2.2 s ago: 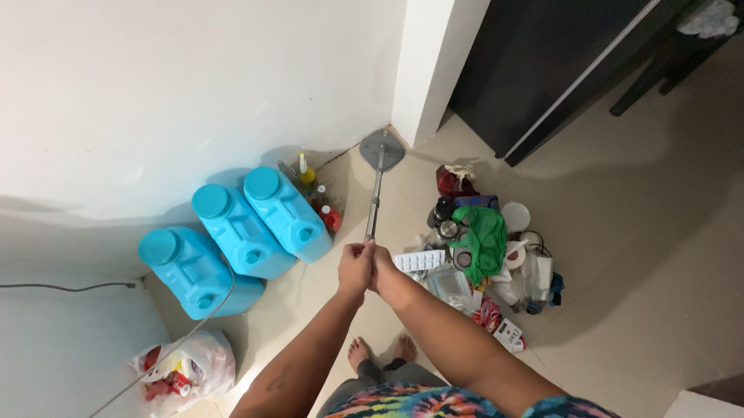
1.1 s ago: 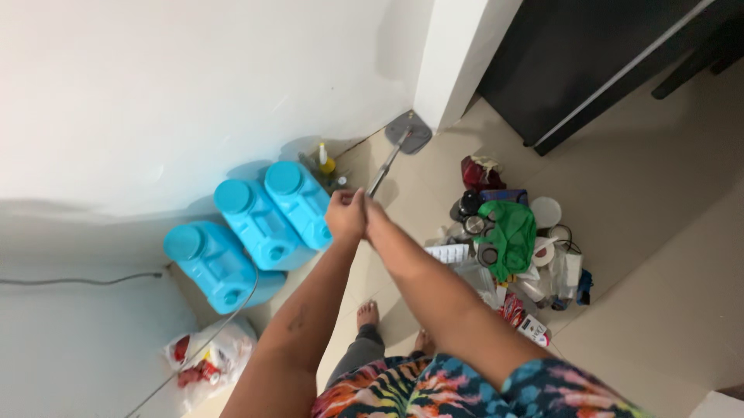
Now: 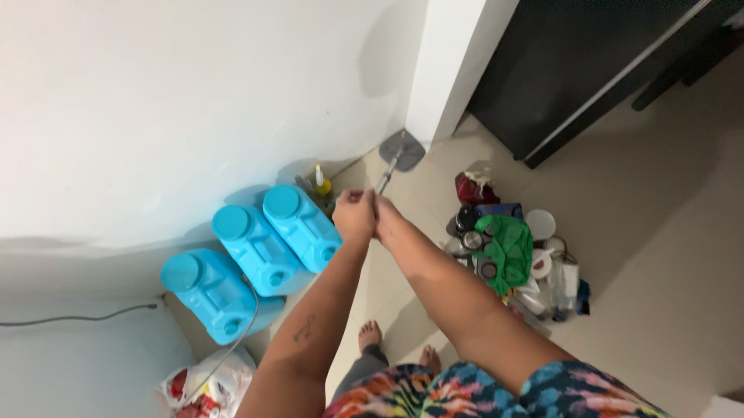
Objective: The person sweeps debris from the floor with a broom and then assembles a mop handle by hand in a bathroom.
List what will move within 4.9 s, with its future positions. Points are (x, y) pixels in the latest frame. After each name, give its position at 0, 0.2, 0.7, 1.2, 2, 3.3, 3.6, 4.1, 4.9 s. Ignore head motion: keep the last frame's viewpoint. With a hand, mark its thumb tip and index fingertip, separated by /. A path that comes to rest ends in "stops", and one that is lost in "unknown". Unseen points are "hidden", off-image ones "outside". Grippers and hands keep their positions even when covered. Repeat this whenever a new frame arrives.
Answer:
gray flat mop with metal handle: (388, 174) (386, 190) (391, 180) (380, 198) (346, 207) (329, 222) (316, 233) (323, 232) (305, 230)
left hand: (369, 190)/(360, 193) (368, 224)/(361, 224) (383, 208)/(375, 209) (363, 234)/(356, 235) (315, 247)/(313, 245) (297, 266)/(295, 263) (268, 283)/(266, 277) (287, 265)/(286, 264) (265, 260)/(264, 264)
right hand: (361, 192)/(349, 195) (359, 226)/(348, 222) (375, 208)/(359, 210) (352, 236)/(341, 235) (311, 250)/(303, 252) (292, 266)/(283, 268) (269, 281)/(262, 283) (296, 247)/(281, 257) (283, 247)/(271, 244)

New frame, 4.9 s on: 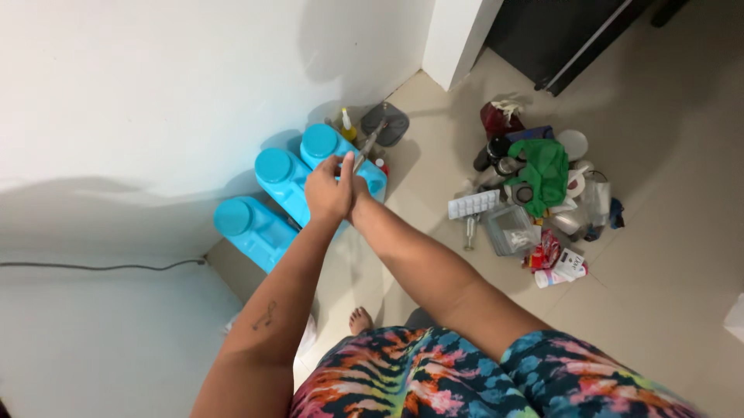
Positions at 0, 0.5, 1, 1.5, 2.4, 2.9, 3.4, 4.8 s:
gray flat mop with metal handle: (370, 142) (385, 135) (434, 60) (444, 143) (474, 190) (486, 132) (479, 169) (461, 169)
left hand: (350, 157)/(345, 167) (364, 150)/(361, 163) (438, 66)/(427, 84) (456, 178)/(456, 167) (533, 246)/(511, 234) (529, 170)/(514, 160) (535, 219)/(514, 208) (477, 223)/(468, 209)
right hand: (339, 172)/(328, 169) (358, 167)/(349, 176) (417, 110)/(403, 116) (452, 165)/(450, 171) (482, 213)/(472, 214) (486, 157)/(479, 160) (477, 206)/(469, 211) (470, 204)/(461, 199)

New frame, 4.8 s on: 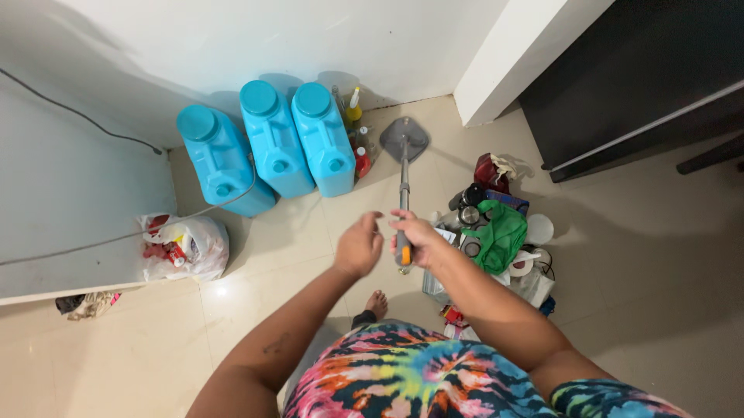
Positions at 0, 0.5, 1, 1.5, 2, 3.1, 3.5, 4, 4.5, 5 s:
gray flat mop with metal handle: (405, 188) (429, 182) (384, 196) (203, 334) outside outside outside outside outside outside
left hand: (381, 237)/(382, 222) (367, 233)/(365, 225) (308, 254)/(301, 247) (205, 279)/(197, 271) (71, 413)/(66, 404) outside outside outside outside outside
right hand: (394, 222)/(392, 215) (507, 139)/(451, 138) (357, 169)/(381, 166) (131, 288)/(167, 279) outside outside outside outside outside unknown

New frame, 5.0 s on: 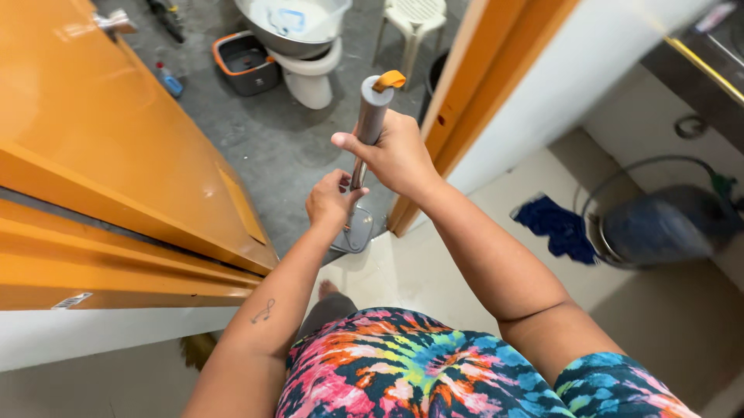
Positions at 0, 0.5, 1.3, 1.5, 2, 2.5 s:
gray flat mop with metal handle: (358, 174) (279, 103) outside outside outside outside
left hand: (366, 194)/(348, 181) (302, 131)/(285, 129) (241, 29)/(228, 21) outside outside outside
right hand: (336, 137)/(362, 141) (237, 49)/(264, 52) outside outside outside outside

